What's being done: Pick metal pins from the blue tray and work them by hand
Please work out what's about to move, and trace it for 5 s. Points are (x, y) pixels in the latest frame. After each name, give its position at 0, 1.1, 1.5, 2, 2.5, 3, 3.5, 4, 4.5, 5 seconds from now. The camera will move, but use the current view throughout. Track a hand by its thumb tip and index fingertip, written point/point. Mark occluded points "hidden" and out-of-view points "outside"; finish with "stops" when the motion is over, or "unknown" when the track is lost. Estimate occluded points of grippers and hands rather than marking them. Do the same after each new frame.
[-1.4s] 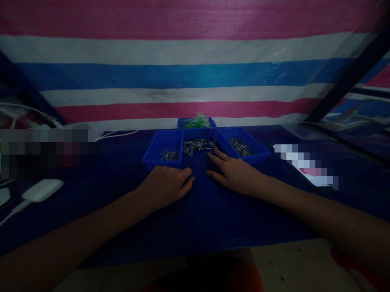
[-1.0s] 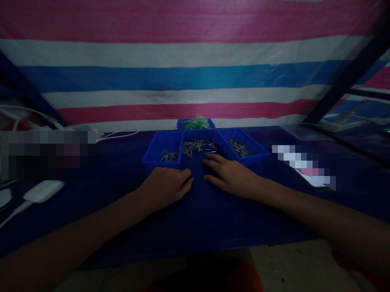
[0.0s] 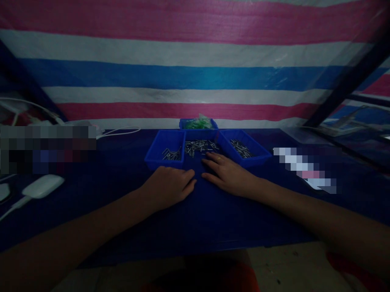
right hand: (204, 177)/(201, 160) (214, 182)/(202, 178) (216, 183)/(202, 176) (214, 184)/(200, 176) (216, 184)/(202, 177) (216, 186)/(204, 177) (216, 181)/(203, 172) (217, 181)/(207, 176) (216, 181)/(204, 175) (217, 177)/(201, 161)

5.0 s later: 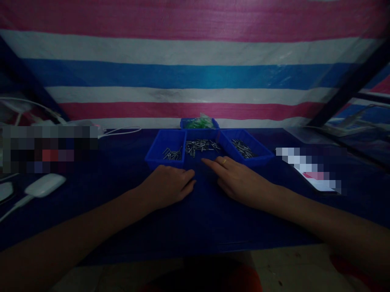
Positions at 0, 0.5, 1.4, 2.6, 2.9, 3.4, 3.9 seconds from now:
left hand: (193, 182)/(188, 181) (194, 182)/(192, 178) (195, 184)/(194, 179) (195, 181)/(192, 182) (199, 186)/(197, 184) (196, 179)/(192, 180) (197, 185)/(193, 186)
right hand: (218, 177)/(202, 161) (220, 174)/(200, 162) (214, 181)/(200, 173) (212, 180)/(216, 181) (212, 185)/(213, 186) (212, 179)/(213, 179) (211, 181)/(206, 178)

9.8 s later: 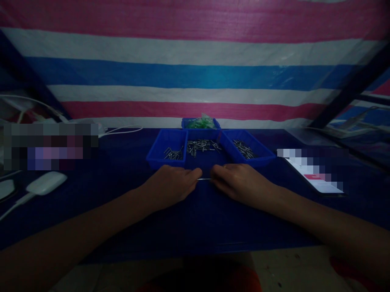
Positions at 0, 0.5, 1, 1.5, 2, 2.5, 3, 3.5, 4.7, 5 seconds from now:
thin metal pin: (204, 179) (205, 176) (204, 181) (204, 177) (203, 176) (199, 187) (202, 188) (204, 185) stops
left hand: (195, 181)/(194, 181) (198, 181)/(192, 181) (194, 183)/(194, 182) (200, 182)/(192, 184) (197, 181)/(192, 181) (196, 181)/(192, 183) (200, 196)/(191, 189) (202, 189)/(196, 189) (209, 197)/(197, 193) (203, 188)/(200, 188)
right hand: (215, 181)/(216, 181) (213, 180)/(215, 181) (215, 182)/(217, 182) (214, 179)/(215, 181) (211, 180)/(214, 182) (211, 186)/(209, 183) (213, 186)/(213, 188) (212, 186)/(211, 188) (207, 193)/(209, 190) (209, 189)/(208, 187)

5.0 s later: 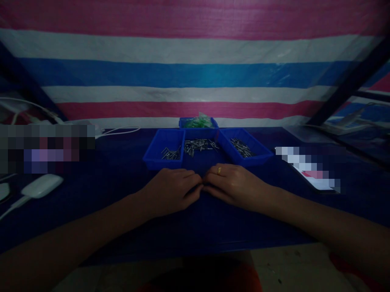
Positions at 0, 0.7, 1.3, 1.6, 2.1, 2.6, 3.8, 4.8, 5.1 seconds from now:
left hand: (200, 187)/(197, 188) (197, 182)/(194, 185) (195, 178)/(202, 163) (195, 182)/(196, 179) (195, 186)/(191, 186) (195, 187)/(191, 186) (194, 187)/(191, 186) (194, 186)/(191, 185) (198, 186)/(191, 185)
right hand: (206, 189)/(206, 187) (207, 190)/(202, 182) (221, 151)/(214, 150) (220, 162)/(214, 164) (225, 153)/(220, 148) (218, 146)/(219, 146) (204, 165)/(206, 159) (209, 170)/(208, 171) (203, 187)/(201, 186)

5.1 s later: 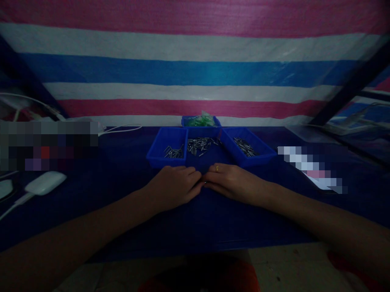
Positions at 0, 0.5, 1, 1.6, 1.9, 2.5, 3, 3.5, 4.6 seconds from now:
left hand: (202, 184)/(195, 184) (201, 183)/(195, 184) (203, 181)/(201, 177) (200, 186)/(197, 186) (203, 184)/(197, 184) (198, 181)/(194, 182) stops
right hand: (206, 185)/(204, 185) (211, 180)/(210, 179) (211, 180)/(212, 182) (211, 186)/(210, 184) (211, 184)/(211, 185) (214, 178)/(211, 178) (212, 179)/(214, 181) (212, 179)/(214, 182) (214, 181)/(215, 181)

